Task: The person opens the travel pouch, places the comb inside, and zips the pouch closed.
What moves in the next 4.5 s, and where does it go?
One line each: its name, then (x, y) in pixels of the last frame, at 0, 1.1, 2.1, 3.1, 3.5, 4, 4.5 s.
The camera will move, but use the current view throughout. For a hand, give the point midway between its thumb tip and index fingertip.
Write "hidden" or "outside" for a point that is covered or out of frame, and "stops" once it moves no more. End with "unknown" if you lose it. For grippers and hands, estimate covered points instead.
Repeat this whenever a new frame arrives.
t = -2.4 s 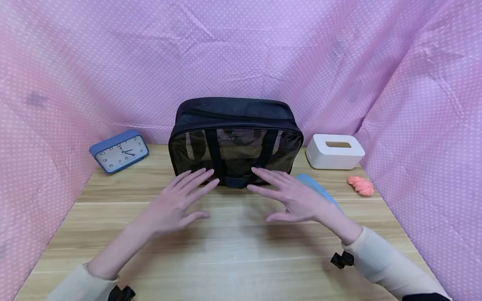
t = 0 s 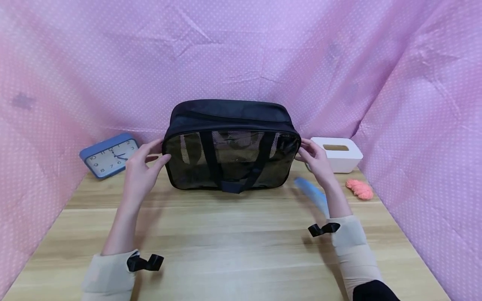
right hand: (297, 143) (294, 149) (300, 144) (302, 122) (294, 113) (284, 106) (271, 102)

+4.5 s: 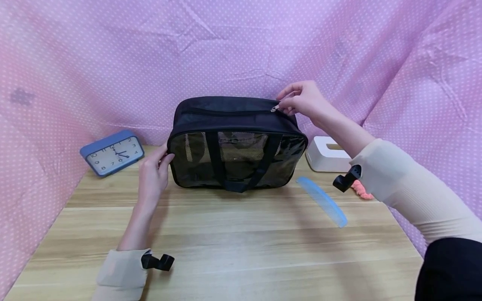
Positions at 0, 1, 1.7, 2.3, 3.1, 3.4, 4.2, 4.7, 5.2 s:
right hand: (277, 101) (239, 95) (214, 93) (194, 96) (178, 97) (185, 90) (278, 85) (317, 122) (318, 147)

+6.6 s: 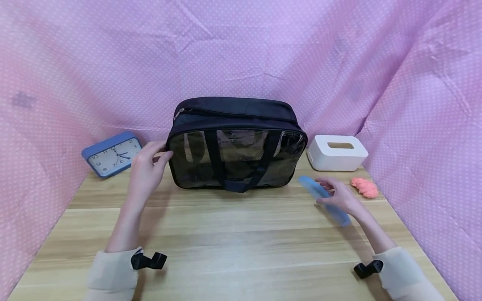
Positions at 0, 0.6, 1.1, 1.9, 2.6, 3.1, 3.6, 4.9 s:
light blue comb: (324, 197) (324, 197) (328, 204) (329, 203) (325, 193) (327, 175) (336, 135) (280, 83)
left hand: (166, 146) (167, 114) (193, 103) (203, 113) stops
right hand: (316, 191) (320, 197) (323, 199) (324, 198) (326, 191) (335, 173) (346, 137) (290, 82)

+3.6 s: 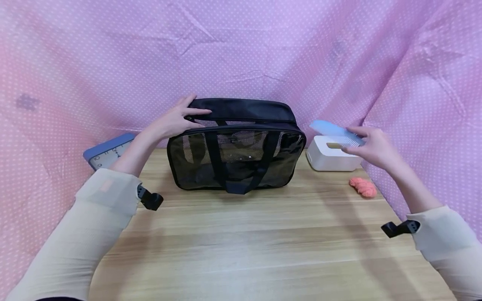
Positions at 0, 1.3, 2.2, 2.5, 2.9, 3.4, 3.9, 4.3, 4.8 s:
light blue comb: (337, 133) (282, 84) (244, 108) (239, 112) hidden hidden hidden hidden hidden
right hand: (345, 138) (290, 83) (250, 101) (244, 105) (239, 107) (239, 107) (238, 106) (235, 105) (218, 97)

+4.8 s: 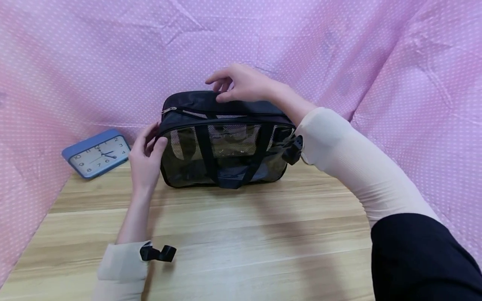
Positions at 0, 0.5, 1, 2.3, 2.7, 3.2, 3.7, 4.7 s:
right hand: (208, 89) (171, 91) (155, 104) (179, 94) (187, 98) (200, 95) (219, 94) (263, 96)

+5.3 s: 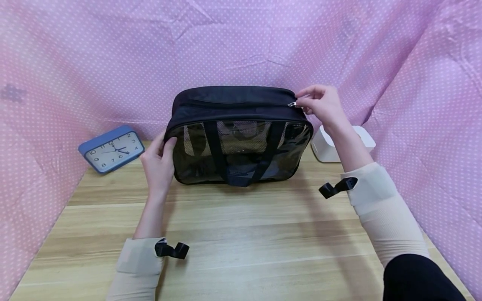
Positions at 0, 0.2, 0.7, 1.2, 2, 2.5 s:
right hand: (295, 98) (303, 102) (310, 110) (311, 125) (307, 135) (314, 141)

